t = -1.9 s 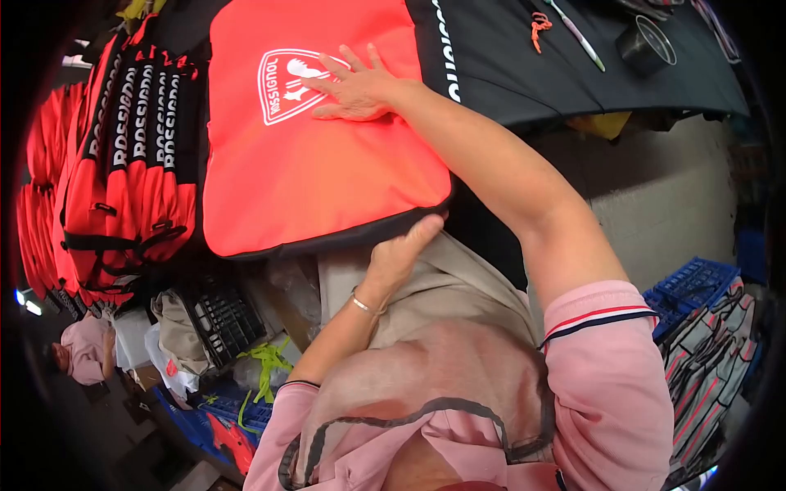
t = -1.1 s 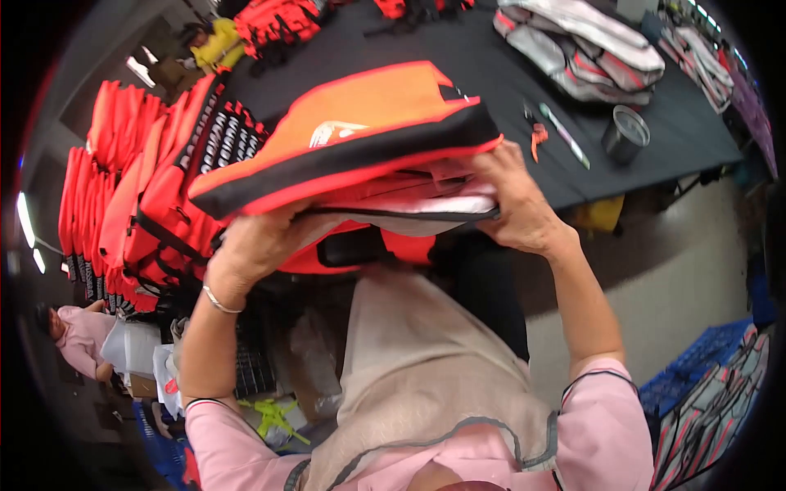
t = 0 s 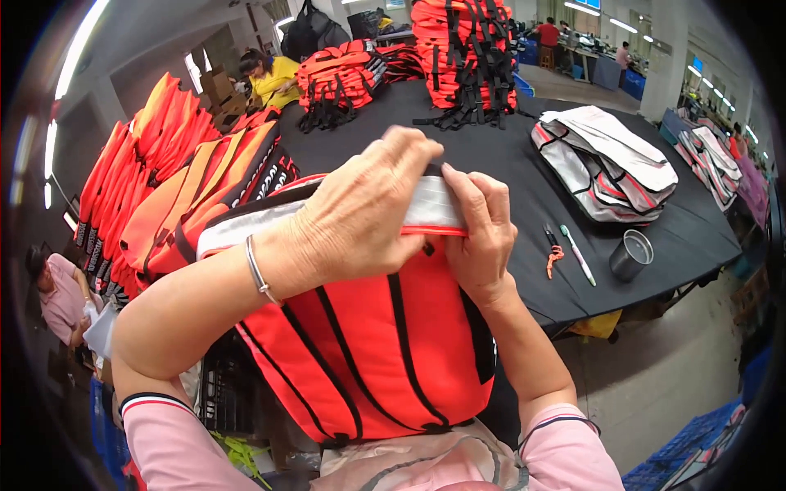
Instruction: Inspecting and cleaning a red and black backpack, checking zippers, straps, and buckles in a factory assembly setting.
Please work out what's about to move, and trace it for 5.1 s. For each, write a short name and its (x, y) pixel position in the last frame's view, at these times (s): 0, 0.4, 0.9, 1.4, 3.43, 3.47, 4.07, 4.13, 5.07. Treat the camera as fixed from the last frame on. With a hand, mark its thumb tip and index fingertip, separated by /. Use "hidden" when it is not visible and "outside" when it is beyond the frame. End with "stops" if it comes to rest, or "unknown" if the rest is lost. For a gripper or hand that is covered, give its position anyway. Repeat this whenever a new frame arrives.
red and black backpack: (368, 313) (378, 313) (418, 314) (429, 326) (401, 299) (406, 296) (341, 317) (335, 324) (341, 317)
left hand: (422, 226)/(439, 147) (432, 271)/(420, 262) (462, 251)/(425, 257) (461, 263)/(465, 279) (303, 207)/(308, 197) (306, 210)/(308, 200) (290, 242)/(295, 245) (285, 249)/(292, 255) (288, 217)/(333, 216)
right hand: (450, 209)/(450, 168) (450, 252)/(455, 228) (504, 275)/(465, 272) (465, 223)/(480, 235) (520, 180)/(521, 183) (499, 176)/(505, 170) (337, 217)/(321, 205) (329, 230)/(321, 217) (318, 195)/(340, 209)

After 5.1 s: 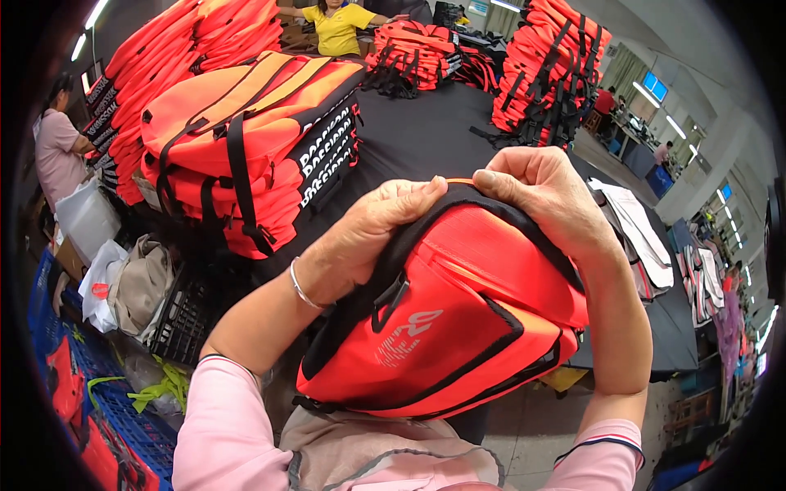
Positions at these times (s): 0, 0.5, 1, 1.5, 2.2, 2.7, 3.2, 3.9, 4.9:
red and black backpack: (442, 301) (438, 309) (418, 299) (407, 307) (421, 296) (425, 292) (443, 253) (441, 313) (416, 332)
left hand: (435, 179)/(475, 201) (436, 250)/(465, 224) (433, 210)/(422, 176) (404, 199)/(403, 227) (289, 179)/(316, 194) (267, 174)/(292, 185) (324, 96)/(327, 80) (404, 249)/(421, 218) (412, 193)/(405, 184)
right hand: (476, 175)/(478, 197) (442, 170)/(462, 191) (442, 184)/(448, 173) (426, 190)/(442, 199) (520, 228)/(518, 237) (540, 250)/(530, 247) (588, 169)/(569, 185) (501, 265)/(500, 234) (483, 213)/(491, 214)

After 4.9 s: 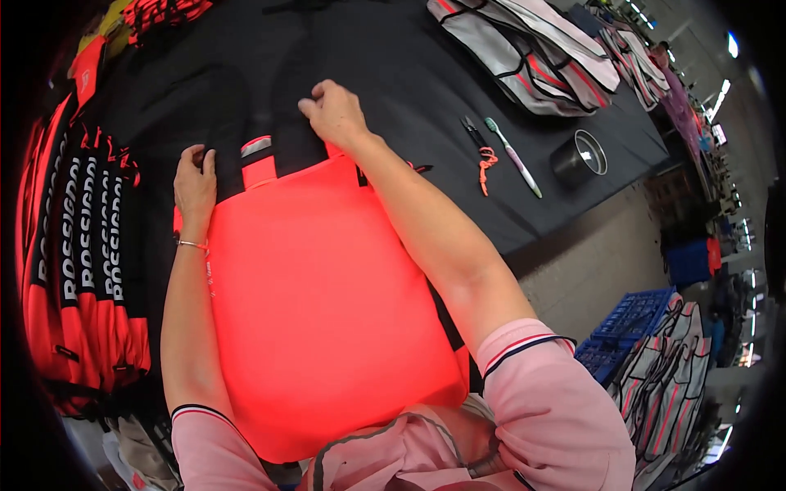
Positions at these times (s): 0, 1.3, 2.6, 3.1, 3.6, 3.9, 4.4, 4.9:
red and black backpack: (325, 301) (318, 315) (321, 309) (317, 310) (318, 310) (317, 305) (315, 308) (318, 301)
black thread snips with orange cord: (478, 139) (358, 172) (366, 136) (369, 139) (368, 137) (370, 138) (301, 168) (295, 179)
left hand: (208, 153)/(198, 149) (328, 224)/(319, 200) (310, 187)/(303, 190) (327, 244)/(313, 224) (286, 185)/(278, 191) (283, 180)/(280, 195) (282, 183)/(285, 195) (288, 178)/(288, 192)
right hand: (302, 107)/(317, 98) (365, 171)/(372, 164) (347, 154)/(373, 154) (350, 153)/(379, 157) (350, 153)/(381, 156) (350, 153)/(375, 150) (313, 172)/(308, 150) (314, 177)/(311, 165)

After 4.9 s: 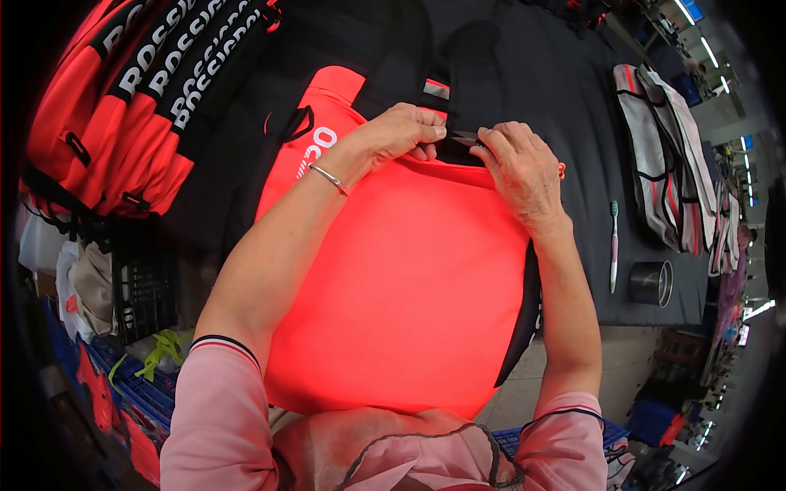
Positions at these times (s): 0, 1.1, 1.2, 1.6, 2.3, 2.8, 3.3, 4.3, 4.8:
black thread snips with orange cord: (472, 140) (504, 138) (496, 143) (491, 149) (445, 112) (420, 116) (418, 116) (417, 115) (466, 134)
left hand: (448, 129)/(440, 142) (397, 157)/(397, 146) (388, 169)/(385, 160) (394, 119)/(392, 108) (394, 112)/(392, 108) (392, 111)/(391, 109) (393, 111)/(392, 109) (391, 109)/(390, 106) (376, 153)/(381, 150)
right hand: (477, 148)/(486, 137) (488, 142)/(509, 126) (485, 147)/(503, 128) (490, 155)/(499, 134) (431, 115)/(456, 111) (418, 123)/(436, 118) (417, 121)/(436, 119) (416, 118)/(437, 117) (446, 131)/(466, 119)

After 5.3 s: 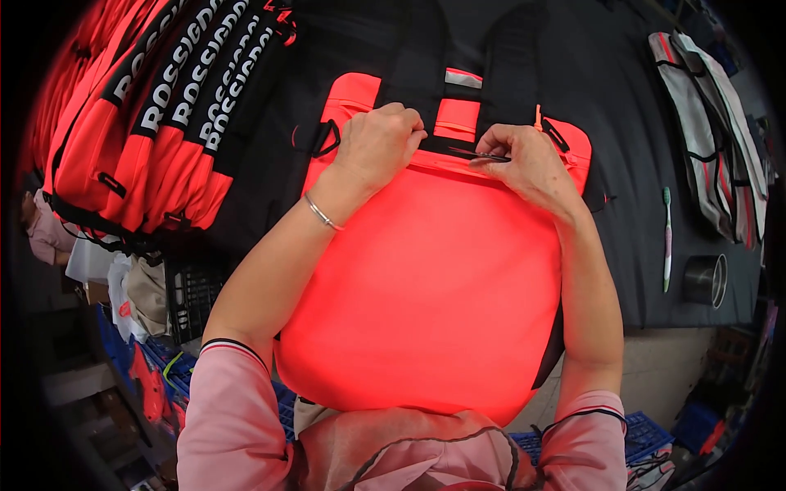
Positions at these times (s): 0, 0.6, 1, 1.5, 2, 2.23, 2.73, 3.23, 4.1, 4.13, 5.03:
red and black backpack: (430, 258) (433, 262) (431, 263) (432, 261) (432, 261) (430, 262) (431, 260) (426, 256) (420, 260) (420, 260) (403, 263)
black thread snips with orange cord: (483, 156) (484, 153) (491, 151) (503, 134) (472, 130) (450, 133) (438, 132) (490, 125) (472, 149) (472, 149) (470, 199)
left hand: (418, 128)/(414, 123) (422, 134)/(420, 129) (408, 122)/(404, 117) (429, 134)/(422, 129) (413, 130)/(407, 127) (414, 130)/(408, 127) (415, 128)/(409, 125) (400, 154)/(403, 145) (351, 124)/(340, 117) (348, 124)/(338, 115) (330, 172)/(305, 132)
right hand: (476, 165)/(490, 158) (474, 160)/(488, 156) (477, 157)/(486, 153) (476, 141)/(487, 133) (461, 132)/(484, 129) (447, 138)/(473, 137) (435, 140)/(461, 137) (464, 122)/(479, 120) (459, 153)/(466, 149) (459, 155)/(466, 151) (452, 220)/(452, 206)

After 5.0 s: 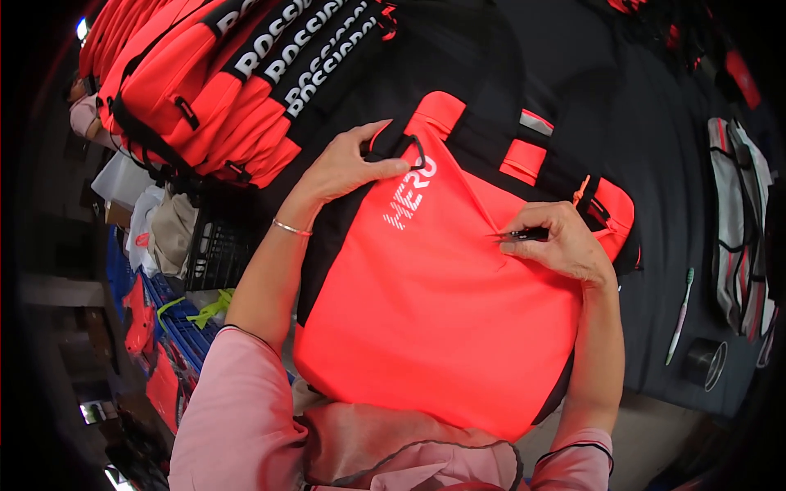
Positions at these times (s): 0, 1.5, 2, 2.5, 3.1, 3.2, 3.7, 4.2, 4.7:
red and black backpack: (448, 276) (413, 315) (406, 320) (413, 320) (415, 316) (439, 306) (431, 298) (430, 288) (435, 282)
black thread snips with orange cord: (526, 234) (427, 192) (434, 212) (495, 185) (485, 181) (464, 179) (411, 209) (388, 217) (394, 194)
left hand: (403, 171)/(385, 127) (346, 295)/(331, 246) (354, 310)/(340, 262) (347, 367)/(355, 298) (351, 335)/(335, 294) (346, 312)/(318, 253) (351, 221)/(360, 198) (341, 219)/(364, 200) (345, 213)/(358, 210)
right hand: (505, 249)/(508, 236) (385, 187)/(419, 224) (396, 201)/(405, 215) (463, 167)/(472, 189) (452, 160)/(466, 183) (436, 164)/(453, 187) (369, 212)/(407, 200) (370, 221)/(399, 199) (367, 197)/(399, 188)

